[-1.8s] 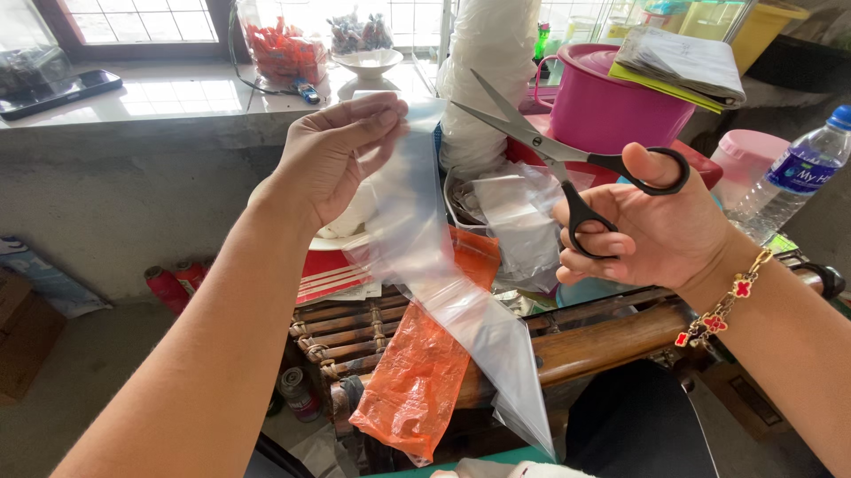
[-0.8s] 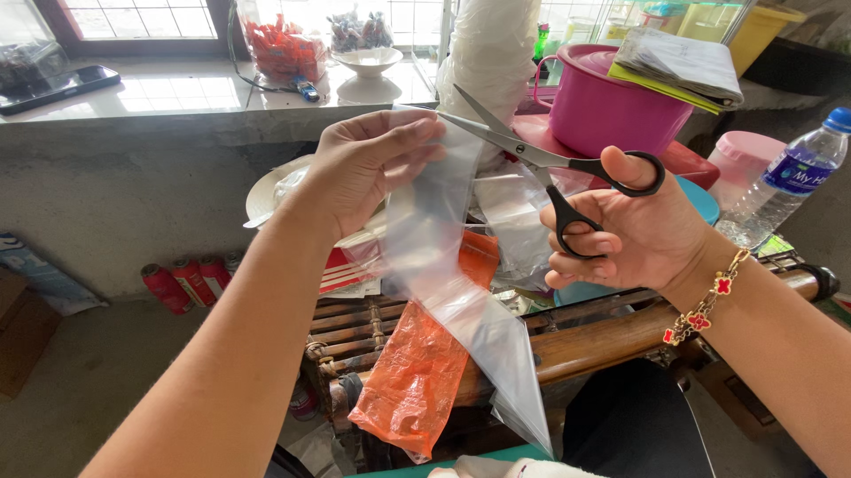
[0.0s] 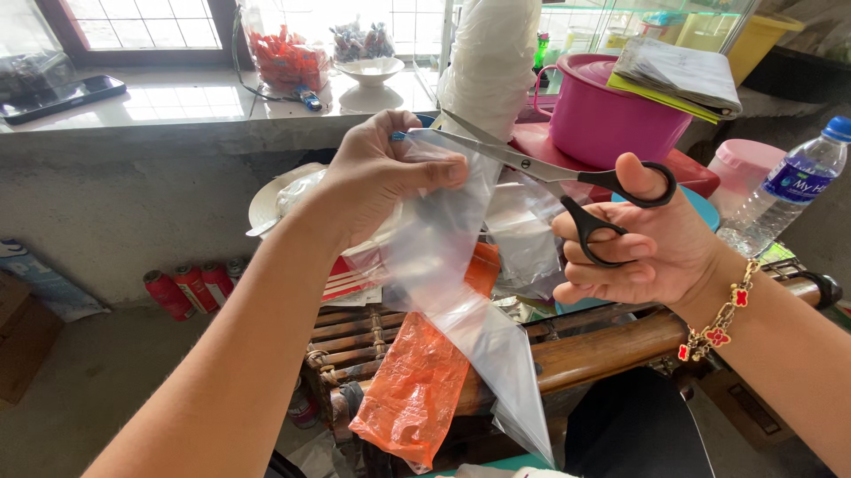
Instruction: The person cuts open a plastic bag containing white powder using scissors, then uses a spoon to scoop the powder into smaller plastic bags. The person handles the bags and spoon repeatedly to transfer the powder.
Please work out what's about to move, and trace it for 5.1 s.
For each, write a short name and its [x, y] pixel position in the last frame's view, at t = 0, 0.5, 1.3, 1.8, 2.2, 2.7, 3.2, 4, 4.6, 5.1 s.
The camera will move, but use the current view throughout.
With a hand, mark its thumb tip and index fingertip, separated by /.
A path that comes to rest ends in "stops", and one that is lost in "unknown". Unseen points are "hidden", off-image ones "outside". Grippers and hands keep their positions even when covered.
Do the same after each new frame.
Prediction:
black-handled scissors: [541, 170] [536, 149] [673, 99] [716, 118] [689, 139] [620, 82] [424, 127] [453, 160] [536, 210] [533, 217]
clear plastic bag: [436, 212] [439, 254] [566, 200] [620, 230] [610, 235] [538, 207] [207, 246] hidden hidden hidden
left hand: [457, 171]/[436, 126] [481, 224]/[458, 152] [446, 158]/[436, 140] [502, 153]/[486, 143] [494, 143]/[455, 140] [504, 178]/[476, 145] [186, 192]/[146, 177] [311, 205]/[298, 193] [458, 301]/[442, 271] [449, 270]/[446, 267]
right hand: [634, 154]/[620, 235] [608, 140]/[596, 211] [624, 157]/[635, 152] [660, 178]/[679, 177] [643, 190]/[657, 191] [592, 150]/[580, 154] [410, 183]/[428, 179] [438, 208]/[449, 211] [515, 257]/[524, 260] [514, 263]/[525, 258]

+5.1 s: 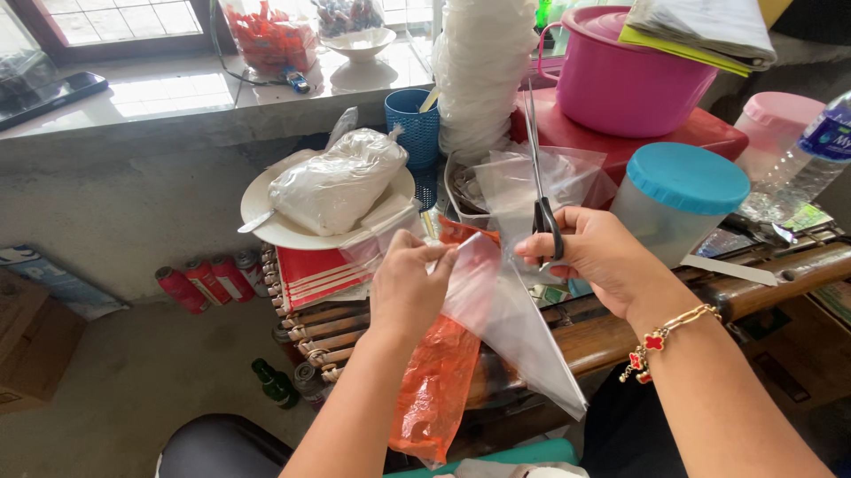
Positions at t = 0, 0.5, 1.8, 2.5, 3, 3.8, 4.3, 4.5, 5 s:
black-handled scissors: [540, 193] [512, 145] [547, 106] [535, 122] [541, 138] [558, 51] [556, 44] [567, 45] [536, 19]
clear plastic bag: [476, 285] [458, 254] [475, 254] [478, 272] [454, 230] [462, 205] [443, 201] [439, 198] [436, 192]
left hand: [453, 255]/[450, 251] [460, 196]/[457, 187] [422, 172]/[435, 222] [444, 191]/[428, 183] [417, 155]/[401, 138] [457, 147]/[451, 112] [444, 136]/[442, 114] [435, 133]/[433, 109] [436, 121]/[426, 92]
right hand: [521, 244]/[533, 238] [491, 206]/[506, 198] [510, 197]/[524, 176] [504, 216]/[516, 189] [532, 190]/[517, 200] [505, 133]/[523, 120] [500, 126]/[518, 113] [499, 124]/[524, 106] [469, 114]/[491, 99]

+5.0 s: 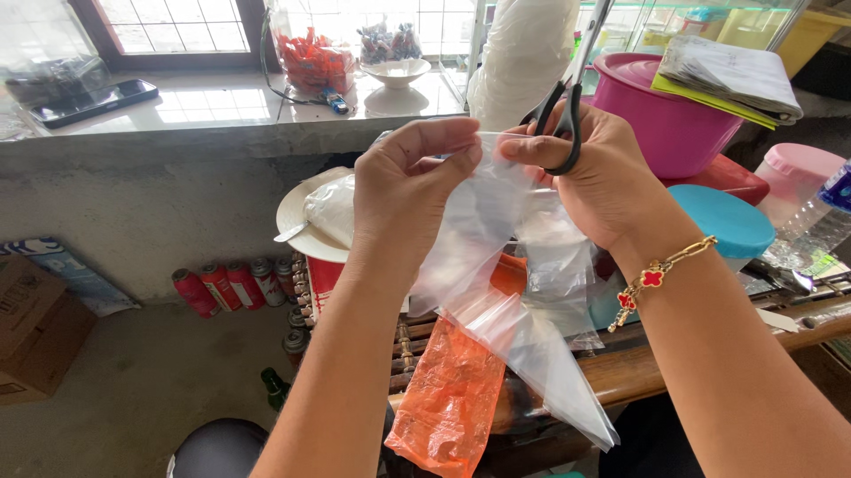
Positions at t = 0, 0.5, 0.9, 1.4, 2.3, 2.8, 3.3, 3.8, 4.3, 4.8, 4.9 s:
black-handled scissors: [577, 69] [573, 66] [575, 64] [560, 25] [565, 187] [566, 194] [574, 198] [579, 188] [579, 185] [579, 178] [572, 177]
clear plastic bag: [472, 215] [474, 216] [480, 214] [474, 189] [421, 201] [430, 209] [441, 214] [461, 227] [468, 231] [453, 238] [454, 236]
left hand: [480, 151]/[472, 125] [494, 168]/[437, 119] [482, 169]/[486, 169] [472, 127]/[474, 137] [408, 154]/[412, 162] [416, 161]/[421, 168] [426, 165]/[431, 170] [460, 180]/[464, 185] [469, 184]/[470, 188] [470, 177]/[468, 176] [469, 173]/[466, 176]
right hand: [510, 147]/[528, 135] [516, 146]/[530, 131] [514, 142]/[531, 127] [500, 103]/[514, 84] [654, 204]/[591, 271] [655, 207]/[588, 276] [669, 208]/[605, 279] [685, 181]/[630, 268] [686, 176]/[646, 262] [686, 165]/[659, 247] [677, 166]/[650, 243]

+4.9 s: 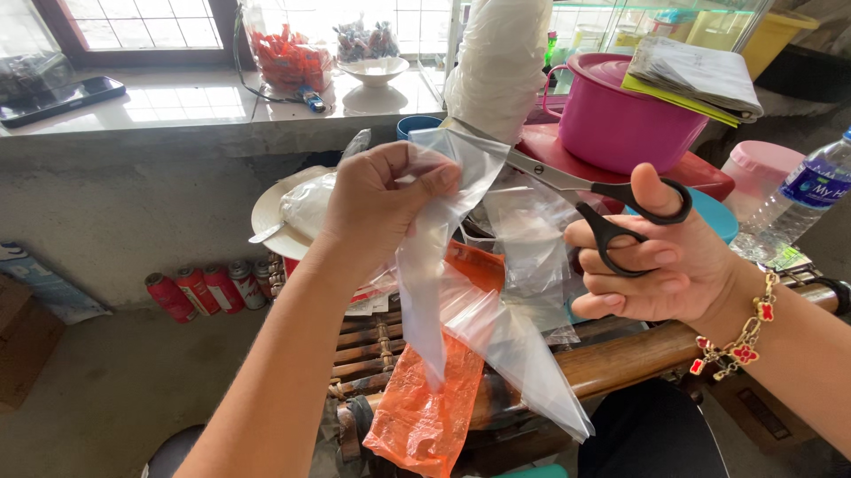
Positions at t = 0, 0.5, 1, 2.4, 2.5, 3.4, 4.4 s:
black-handled scissors: [552, 177] [560, 172] [563, 182] [523, 178] [482, 174] [622, 123] [727, 172]
clear plastic bag: [436, 236] [436, 240] [459, 247] [437, 277] [440, 276] [531, 221] [622, 257]
left hand: [450, 173]/[448, 176] [427, 132]/[468, 155] [481, 181]/[478, 185] [459, 207]/[443, 218] [454, 197]/[439, 210] [448, 193]/[465, 187] [502, 159]/[478, 164]
right hand: [652, 166]/[628, 242] [658, 182]/[650, 242] [666, 179]/[641, 254] [507, 225]/[500, 231] [455, 240]/[465, 228] [578, 171]/[582, 167] [665, 216]/[665, 216]

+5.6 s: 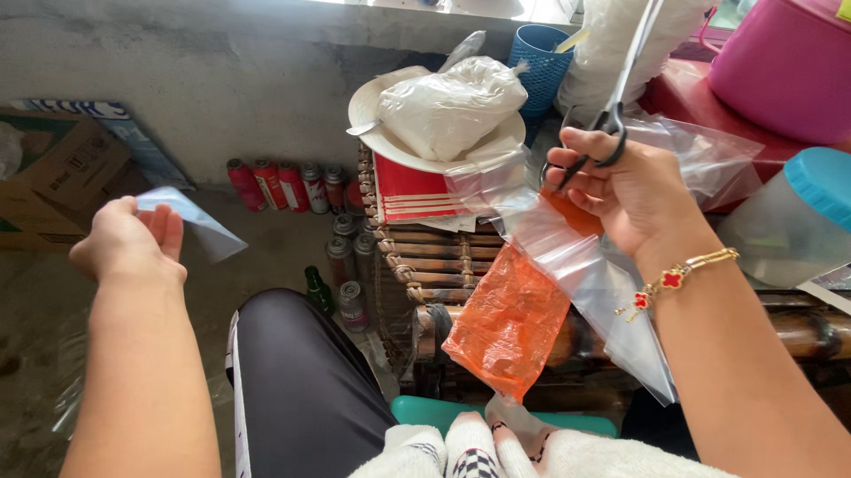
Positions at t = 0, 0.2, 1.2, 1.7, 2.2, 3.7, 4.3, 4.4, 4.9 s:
black-handled scissors: [614, 104] [636, 121] [720, 199] [751, 204] [774, 210] [573, 216] [782, 78] [760, 96] [800, 96]
stack of long clear plastic bags: [578, 266] [578, 266] [578, 266] [578, 266] [578, 266] [564, 296] [652, 138] [615, 158] [639, 205]
bunch of small clear plastic pouches: hidden hidden [632, 208] [652, 211] [673, 59] hidden hidden hidden hidden
left hand: [127, 202]/[128, 212] [167, 194]/[155, 224] [646, 194]/[576, 151] [661, 206]/[622, 169] [684, 21]/[669, 17] [531, 242]/[534, 210] [647, 35]/[651, 27] [624, 39]/[619, 35] [564, 177]/[577, 111]
right hand: [572, 135]/[575, 142] [614, 145]/[616, 165] [690, 232]/[698, 241] [714, 235]/[734, 245] [737, 245]/[752, 253] [568, 260]/[585, 252] [676, 152]/[661, 121] [661, 153]/[651, 134] [687, 175]/[690, 138]

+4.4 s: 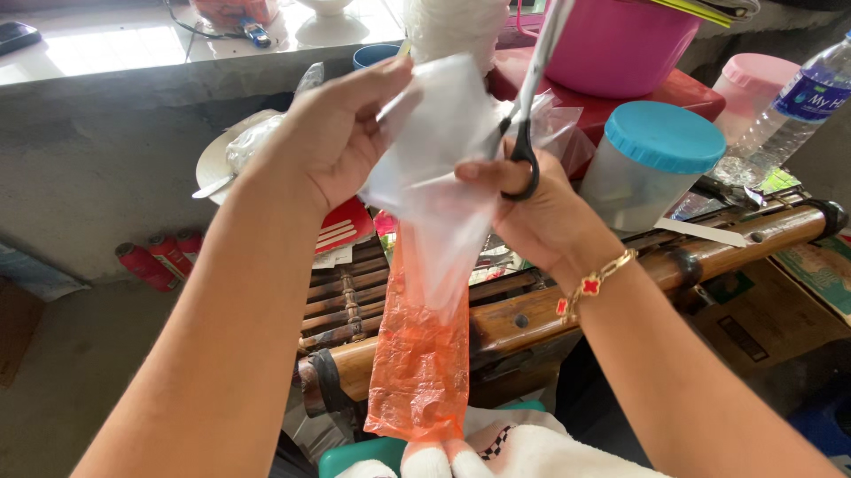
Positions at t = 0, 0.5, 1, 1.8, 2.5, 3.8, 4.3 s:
black-handled scissors: [527, 96] [547, 92] [514, 151] [507, 128] [455, 158] [572, 175] [631, 133]
stack of long clear plastic bags: [436, 173] [461, 213] [450, 232] [434, 202] [446, 276] [414, 188] [422, 25]
orange plastic wrapper: [423, 332] [423, 332] [423, 332] [423, 332] [423, 332] [438, 248] [434, 111]
left hand: [405, 68]/[412, 61] [404, 198]/[399, 135] [395, 173]/[428, 172] [411, 174]/[417, 171] [428, 272]/[427, 246] [378, 167]/[357, 157] outside
right hand: [465, 162]/[464, 143] [488, 178]/[488, 142] [464, 199]/[473, 194] [466, 214]/[465, 184] [450, 206]/[462, 205] [597, 210]/[591, 213] [662, 187]/[617, 178]

